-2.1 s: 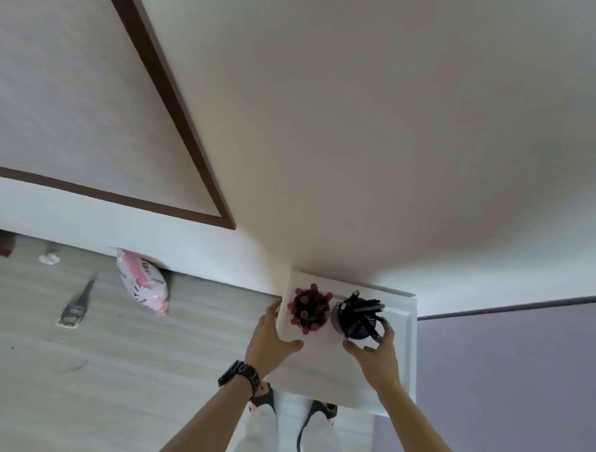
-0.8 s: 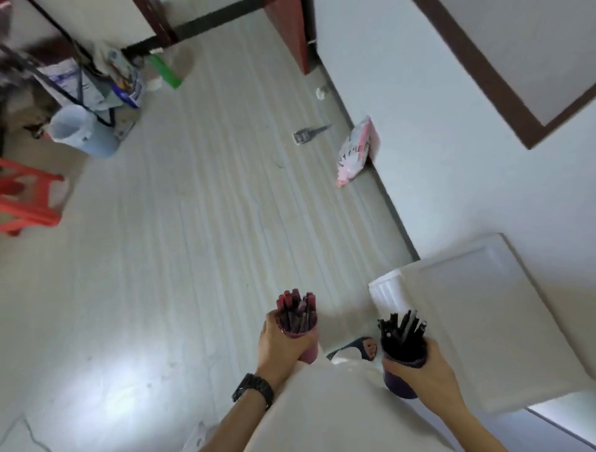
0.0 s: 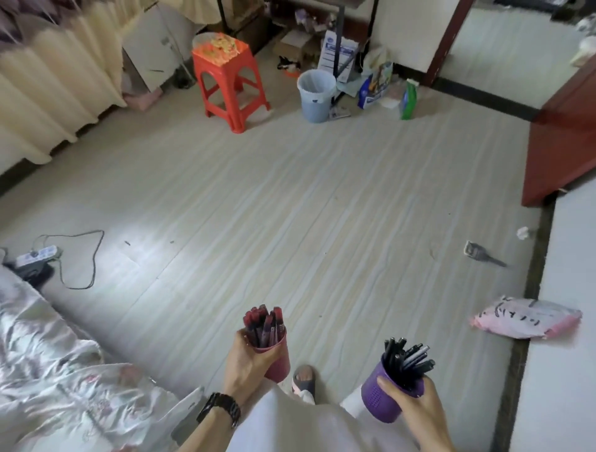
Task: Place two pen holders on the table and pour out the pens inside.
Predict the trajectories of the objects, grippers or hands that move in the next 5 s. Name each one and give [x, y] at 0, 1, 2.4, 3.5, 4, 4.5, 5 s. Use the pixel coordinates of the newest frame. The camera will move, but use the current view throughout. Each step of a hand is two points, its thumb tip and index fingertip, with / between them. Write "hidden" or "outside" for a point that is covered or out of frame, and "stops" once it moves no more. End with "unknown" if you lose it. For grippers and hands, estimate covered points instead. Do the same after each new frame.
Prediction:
pink mesh pen holder: [272, 356] [250, 204] [234, 32] outside outside outside outside
purple mesh pen holder: [389, 391] [327, 163] [286, 17] outside outside outside outside
bunch of red markers: [264, 326] [235, 196] [225, 31] outside outside outside outside
bunch of black pens: [406, 361] [329, 147] [291, 9] outside outside outside outside
left hand: [287, 346]/[267, 335] [254, 191]/[233, 198] [239, 23]/[231, 26] outside outside outside outside
right hand: [374, 384]/[397, 375] [316, 157]/[331, 155] [278, 5]/[291, 18] outside outside outside outside

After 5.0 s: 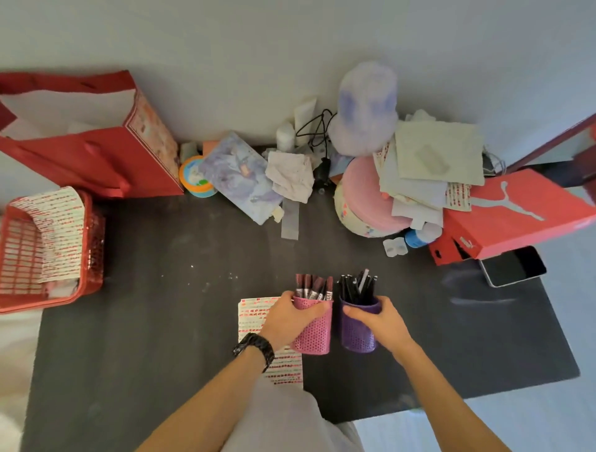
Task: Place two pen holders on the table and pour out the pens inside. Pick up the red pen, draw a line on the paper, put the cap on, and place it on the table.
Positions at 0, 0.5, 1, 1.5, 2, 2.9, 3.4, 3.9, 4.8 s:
pink mesh pen holder: [313, 325] [327, 310] [323, 349] [172, 340] [139, 314] [140, 306] stops
purple mesh pen holder: [359, 325] [367, 302] [374, 357] [280, 347] [193, 294] stops
paper with red and black scribbles: [268, 341] [268, 341] [268, 341] [268, 341] [268, 341] [269, 345] [265, 337] [268, 366] [268, 366]
thin black pen: hidden hidden hidden [319, 302] [319, 302] [319, 302] [312, 308] [334, 349] hidden
bunch of red markers: [314, 288] [323, 260] [325, 271] stops
bunch of black pens: [358, 287] [356, 262] [363, 281] [363, 281] [363, 281] [363, 281] [363, 281] [363, 281] [360, 275]
left hand: [329, 303]/[308, 300] [339, 279]/[323, 298] [343, 319]/[329, 328] [169, 331]/[153, 318] [161, 322]/[109, 309] [249, 357]/[238, 331] [254, 331]/[241, 303] [255, 336]/[243, 307] [252, 347]/[238, 317]
right hand: [344, 312]/[363, 303] [353, 275]/[366, 294] [361, 332]/[368, 347] [259, 343]/[282, 319] [173, 326]/[194, 275] [309, 347]/[316, 325] [316, 297]/[323, 300] [335, 332]/[337, 330] [362, 290]/[370, 285]

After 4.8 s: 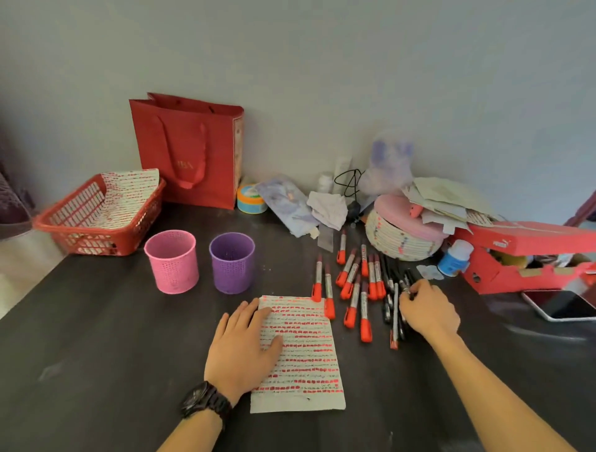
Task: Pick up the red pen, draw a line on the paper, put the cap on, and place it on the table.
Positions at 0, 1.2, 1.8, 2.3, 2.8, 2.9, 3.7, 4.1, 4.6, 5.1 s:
red marker pen: [342, 246] [342, 246] [347, 264] [352, 287] [388, 418] [388, 429] outside [453, 423] [386, 396] [320, 355]
red marker pen: [318, 279] [343, 278] [345, 290] stops
bunch of red markers: [361, 284] [376, 281] [371, 294] stops
bunch of black pens: [399, 289] [413, 300] stops
left hand: [281, 330]/[268, 298] [283, 330]/[269, 298] [283, 329]/[270, 300] [283, 321]/[268, 294] [334, 408]/[335, 388] [354, 426]/[355, 424] [323, 430]/outside [219, 418]/outside [249, 345]/[245, 355] [269, 391]/[253, 369]
right hand: [405, 292]/[412, 293] [339, 277]/[343, 274] [334, 255]/[345, 246] [358, 301]/[346, 298] [353, 450]/[353, 431] [347, 451]/[347, 431] [383, 395]/[388, 448] [447, 373]/[462, 430] [415, 366]/[365, 384] [289, 340]/[296, 354]

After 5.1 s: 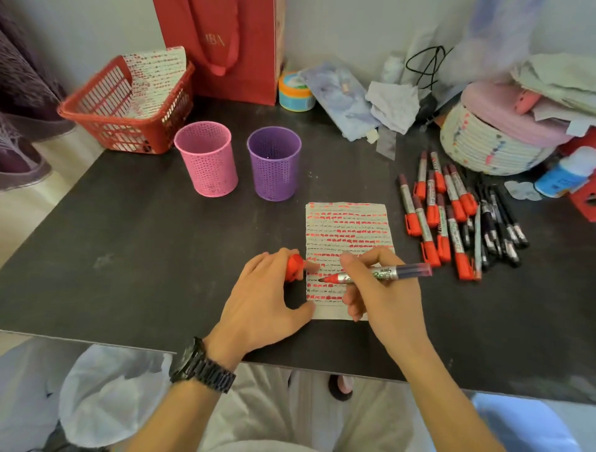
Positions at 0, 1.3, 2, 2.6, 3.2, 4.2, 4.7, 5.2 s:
red marker pen: [377, 274] [358, 292] [362, 291] [393, 278] [379, 292] [372, 291] [337, 296] [322, 295]
left hand: [316, 304]/[299, 280] [311, 310]/[306, 255] [312, 310]/[302, 263] [290, 262]/[287, 277] [288, 261]/[303, 250] [301, 279]/[309, 258] [304, 287]/[315, 267] [298, 285]/[312, 265]
right hand: [342, 255]/[349, 270] [326, 279]/[330, 294] [331, 278]/[336, 295] [391, 275]/[378, 255] [390, 290]/[381, 285] [405, 278]/[385, 303] [375, 284]/[356, 311] [338, 304]/[332, 289]

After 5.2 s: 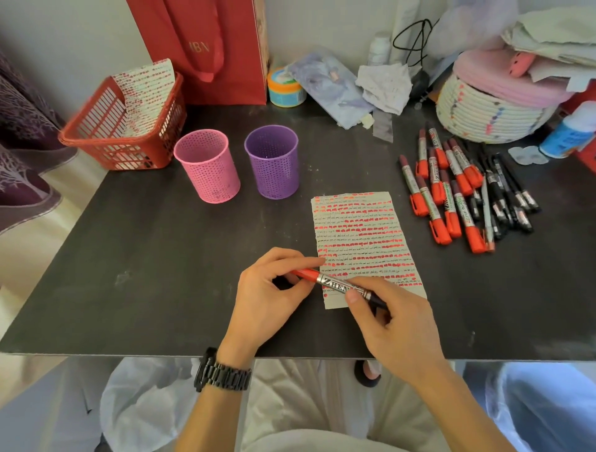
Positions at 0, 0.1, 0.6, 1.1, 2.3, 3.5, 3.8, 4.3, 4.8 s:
red marker pen: [337, 284] [338, 288] [358, 322] [352, 418] [392, 414] [243, 232] [89, 37] [187, 113] [188, 127]
left hand: [312, 277]/[323, 256] [311, 277]/[322, 259] [320, 297]/[337, 283] [305, 294]/[297, 334] [350, 300]/[343, 339] [268, 259]/[261, 245] [175, 121]/[59, 23] [198, 132]/[164, 107] [198, 144]/[190, 132]
right hand: [353, 291]/[345, 277] [354, 293]/[345, 275] [365, 319]/[355, 309] [365, 439]/[353, 424] [399, 409]/[397, 432] [326, 257]/[334, 227] [323, 254]/[340, 222] [330, 252]/[340, 233] [332, 253]/[337, 238]

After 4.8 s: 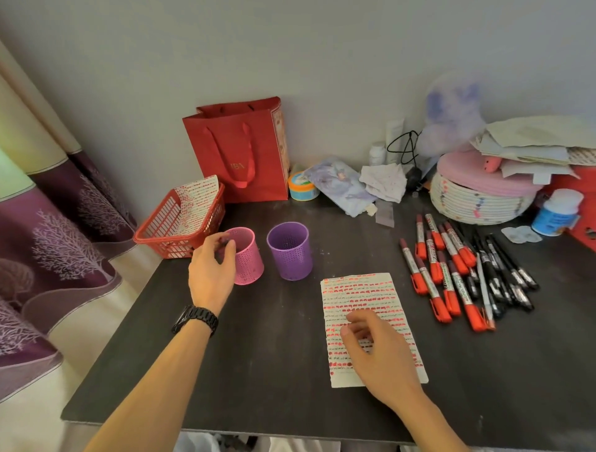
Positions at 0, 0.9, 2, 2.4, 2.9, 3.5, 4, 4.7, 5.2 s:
pink mesh pen holder: [243, 256] [243, 256] [242, 247] [245, 237] [249, 245] stops
red marker pen: [224, 240] [244, 320] [238, 339] stops
red marker pen: [412, 266] [412, 266] [412, 266] [412, 266] [412, 266] [412, 266] [412, 266] [414, 274] [428, 421]
left hand: [231, 241]/[226, 232] [250, 279]/[239, 280] [290, 258]/[280, 228] [286, 243]/[278, 221] [248, 312]/[241, 287] [303, 319]/[296, 280] [335, 335]/[332, 302] [337, 331]/[332, 302] [380, 406]/[380, 440]
right hand: [339, 331]/[343, 317] [342, 331]/[344, 319] [342, 330]/[344, 318] [342, 330]/[344, 319] [341, 331]/[343, 320] [335, 341]/[335, 328] [410, 268]/[418, 264] [404, 278]/[400, 288] [401, 420]/[398, 401]

